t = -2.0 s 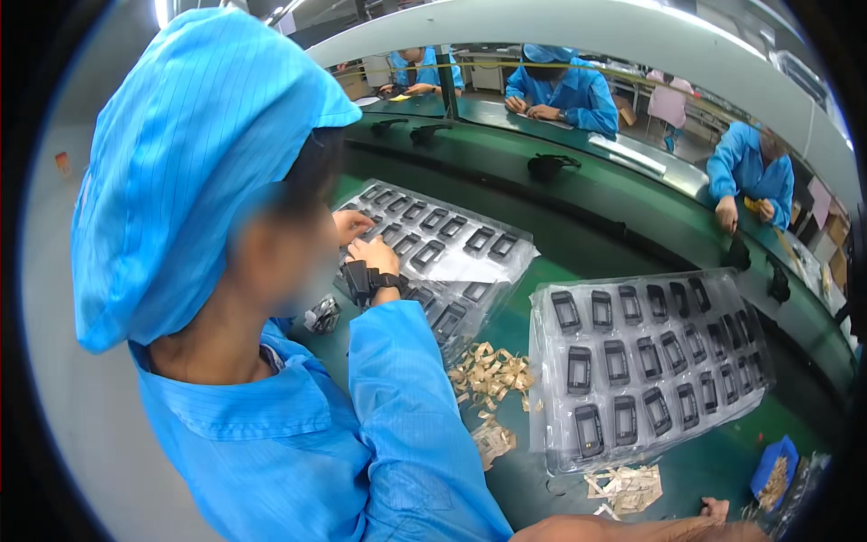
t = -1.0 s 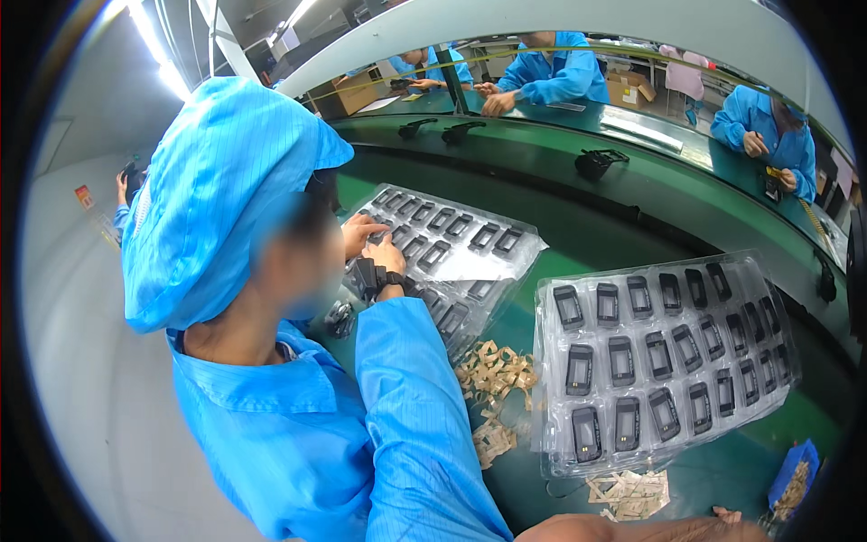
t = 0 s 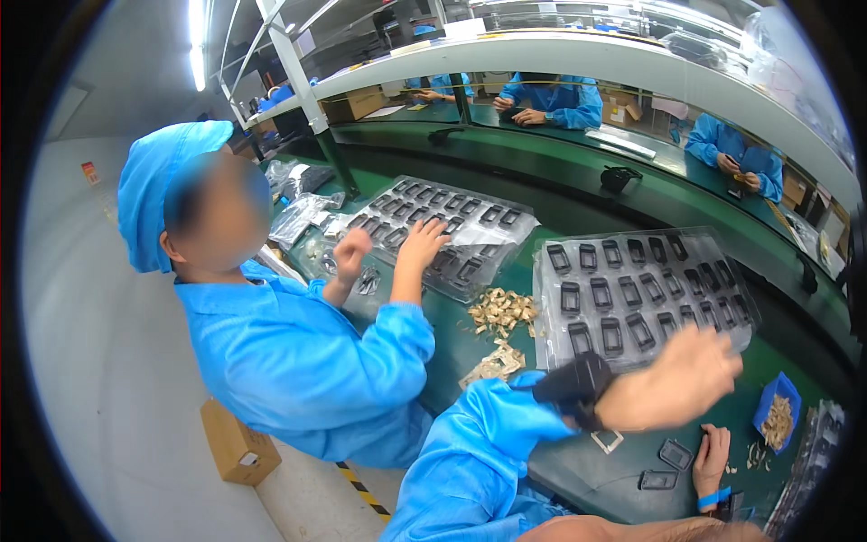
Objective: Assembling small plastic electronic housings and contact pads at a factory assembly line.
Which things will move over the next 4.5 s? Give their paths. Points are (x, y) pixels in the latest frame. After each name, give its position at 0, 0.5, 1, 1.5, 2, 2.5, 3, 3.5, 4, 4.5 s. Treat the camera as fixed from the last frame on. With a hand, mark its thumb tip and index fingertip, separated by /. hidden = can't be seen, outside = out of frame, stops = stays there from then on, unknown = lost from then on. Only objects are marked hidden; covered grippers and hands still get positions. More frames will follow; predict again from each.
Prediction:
black plastic housing: (675, 454) (675, 454) (669, 454) (655, 467) (654, 467) (654, 467) (668, 445) (672, 434) stops
black plastic housing: (657, 480) (657, 480) (657, 480) (645, 495) (643, 495) (643, 495) (658, 475) (666, 464) stops
beige adhesive frame: hidden hidden hidden hidden hidden (631, 415) (673, 419) (680, 410) stops
beige and black adhesive frame: hidden hidden hidden hidden hidden (647, 403) (695, 408) (660, 494) (652, 496) (649, 493)
left hand: (721, 387)/(730, 368) (679, 509)/(698, 491) (620, 487)/(632, 465) (617, 502)/(633, 473) (613, 430)/(621, 403) (620, 415)/(618, 405) (644, 482)/(667, 460) (627, 509)/(643, 494) (623, 515)/(632, 506) (623, 509)/(621, 503)
right hand: (708, 438)/(706, 431) (701, 442)/(700, 432) (685, 456)/(689, 446) (667, 469)/(671, 456) (626, 422)/(636, 408) (651, 406)/(655, 403) (697, 406)/(694, 406) (651, 509)/(660, 505) (643, 514)/(653, 509) (642, 509)/(655, 507)

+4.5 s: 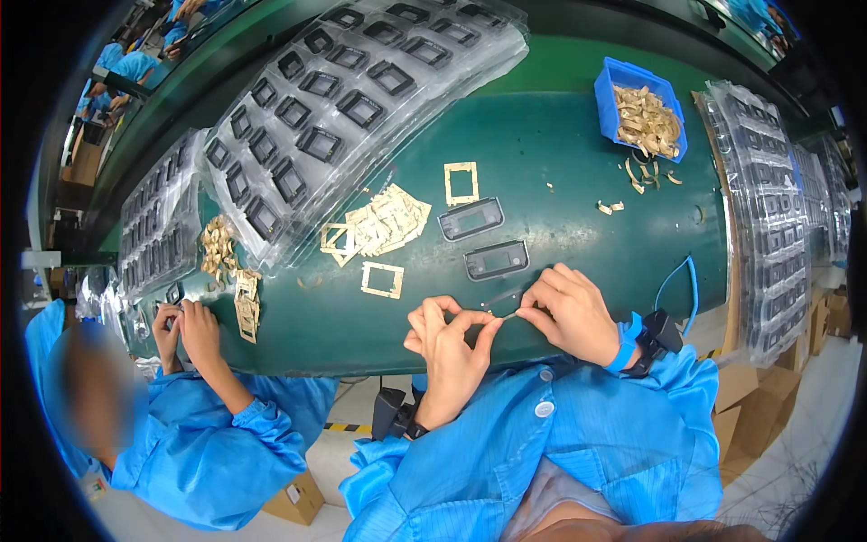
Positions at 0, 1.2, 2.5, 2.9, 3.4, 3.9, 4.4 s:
beige and black adhesive frame: (504, 304) (507, 313) (502, 325) stops
beige and black adhesive frame: (382, 279) (382, 279) (387, 279) (386, 285) (383, 284) (385, 281) (431, 286)
left hand: (499, 326)/(489, 323) (490, 324)/(494, 305) (399, 289)/(389, 270) (405, 295)/(389, 266) (398, 285)/(388, 277) (396, 281)/(400, 270) (443, 296)/(437, 277)
right hand: (522, 316)/(534, 306) (527, 306)/(528, 295) (475, 299)/(470, 285) (425, 292)/(418, 271) (422, 225)/(414, 206) (414, 111)/(378, 104) (459, 292)/(444, 280)

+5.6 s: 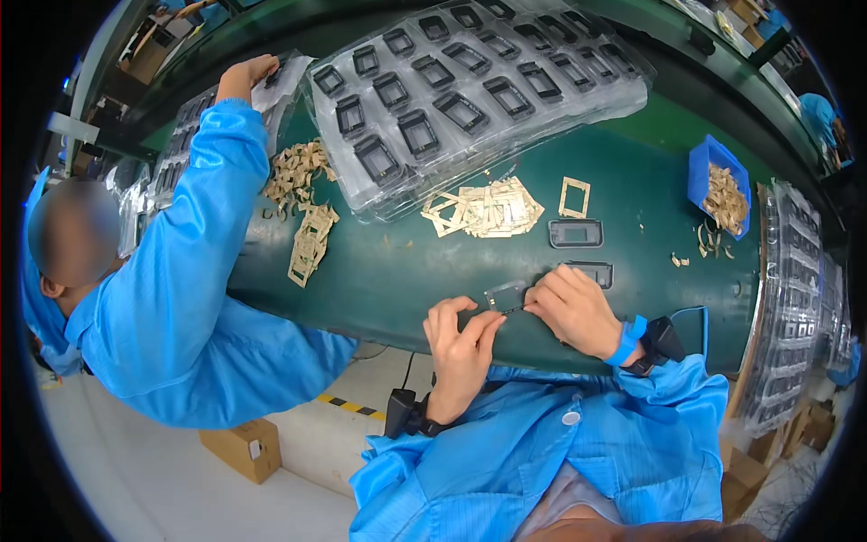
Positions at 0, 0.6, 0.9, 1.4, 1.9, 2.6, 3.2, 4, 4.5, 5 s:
black plastic housing with window: hidden (343, 267) (343, 267) (343, 267) (343, 267) (343, 267) (381, 266) (460, 294) (476, 296) (500, 296)
left hand: (498, 321)/(496, 314) (507, 310)/(493, 292) (511, 307)/(493, 288) (513, 312)/(500, 291) (515, 304)/(498, 279) (435, 299)/(414, 276) (404, 286)/(373, 260) (478, 305)/(446, 299) (502, 319)/(458, 302) (497, 314)/(474, 260)
right hand: (530, 311)/(534, 301) (533, 305)/(540, 287) (532, 300)/(542, 284) (538, 296)/(541, 273) (539, 282)/(539, 274) (499, 257)/(497, 240) (426, 277)/(398, 235) (494, 282)/(460, 248) (493, 275)/(466, 253) (492, 284)/(469, 244)

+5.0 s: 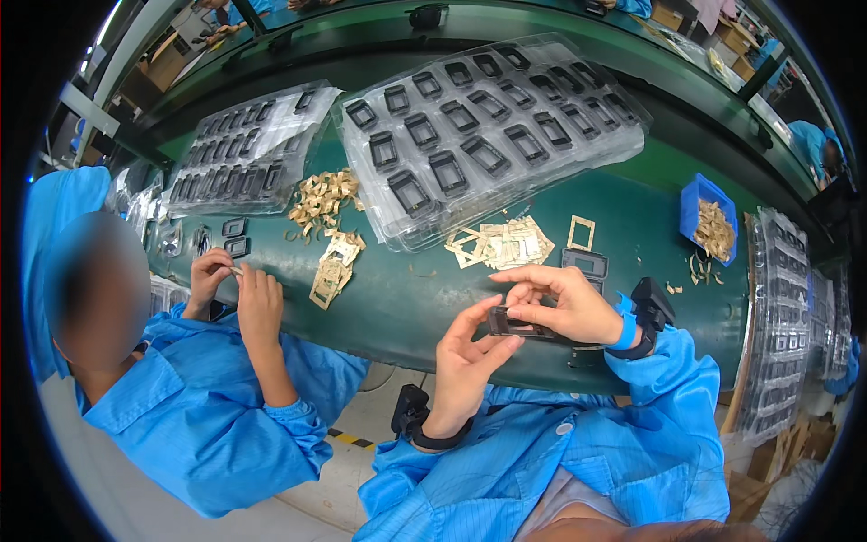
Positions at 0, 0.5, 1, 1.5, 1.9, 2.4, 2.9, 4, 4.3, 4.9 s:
black plastic housing with window: (520, 321) (520, 318) (517, 321) (515, 318) (470, 298) (400, 216) (397, 196) (408, 199) (413, 197) (440, 218)
right hand: (511, 312)/(491, 276) (526, 308)/(505, 285) (527, 316)/(498, 301) (523, 307)/(501, 278) (502, 285)/(470, 255) (429, 222)/(431, 207) (429, 215)/(417, 178) (431, 225)/(405, 187) (436, 233)/(415, 192) (480, 253)/(478, 192)

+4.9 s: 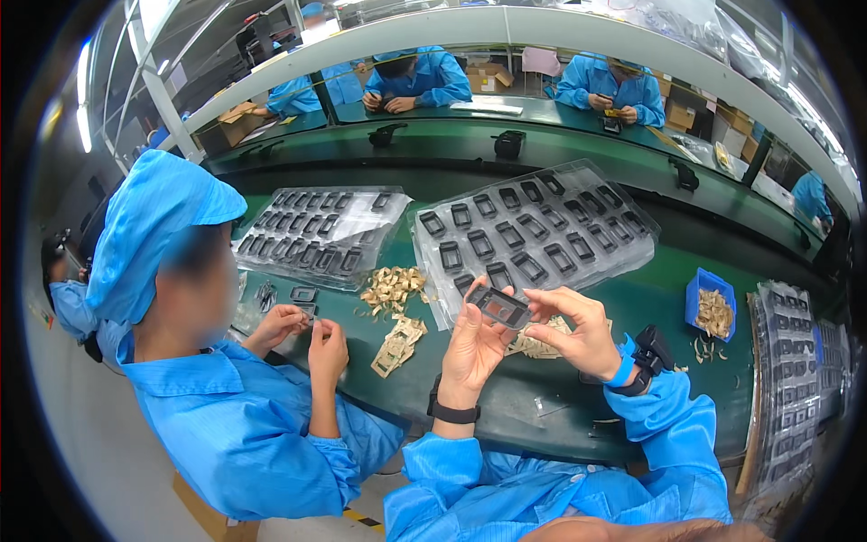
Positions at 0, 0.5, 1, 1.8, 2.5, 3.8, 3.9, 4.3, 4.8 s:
black plastic housing with window: (499, 308) (514, 322) (521, 344) (519, 348) (523, 352) (462, 361) stops
left hand: (462, 305)/(478, 277) (488, 338)/(480, 298) (510, 372)/(483, 328) (512, 373)/(485, 333) (515, 378)/(491, 343) (457, 374)/(439, 345) (449, 375)/(431, 345) (539, 420)/(540, 406) (536, 410)/(535, 396)
right hand: (525, 335)/(526, 291) (541, 346)/(540, 303) (548, 360)/(541, 316) (547, 364)/(539, 322) (550, 362)/(540, 321) (547, 376)/(537, 346) (565, 371)/(558, 346) (580, 417)/(580, 408) (560, 400)/(563, 391)

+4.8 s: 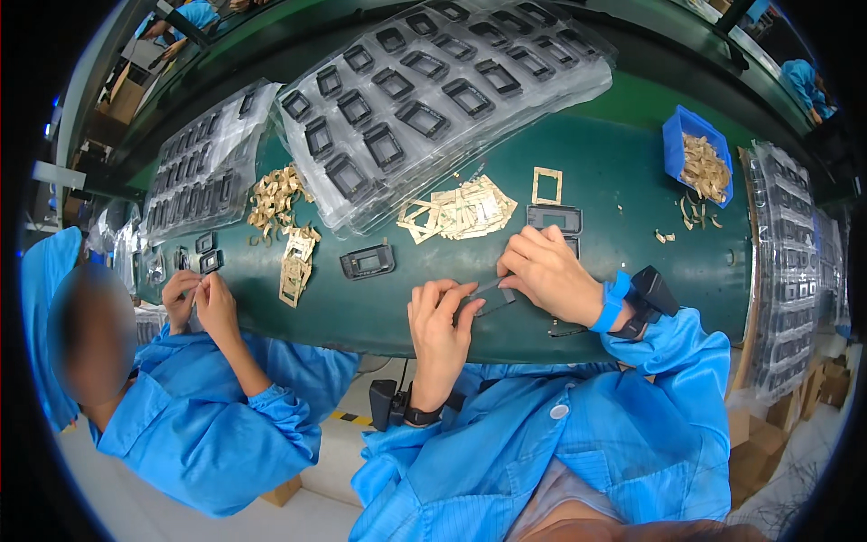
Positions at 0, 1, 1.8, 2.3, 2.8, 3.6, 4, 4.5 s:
beige and black adhesive frame: (490, 294) (504, 301) (500, 308) (492, 305) (494, 303) (498, 289) (511, 304) (502, 280)
left hand: (478, 301)/(472, 285) (486, 307)/(491, 291) (474, 335)/(482, 302) (467, 337)/(472, 305) (471, 326)/(477, 299) (482, 284)/(495, 286) (497, 296)/(509, 303) (495, 290)/(497, 288)
right hand: (507, 284)/(508, 274) (514, 288)/(514, 281) (533, 312)/(510, 294) (536, 311)/(507, 287) (511, 292)/(511, 285) (518, 273)/(517, 257) (512, 285)/(510, 270) (517, 263)/(513, 255)

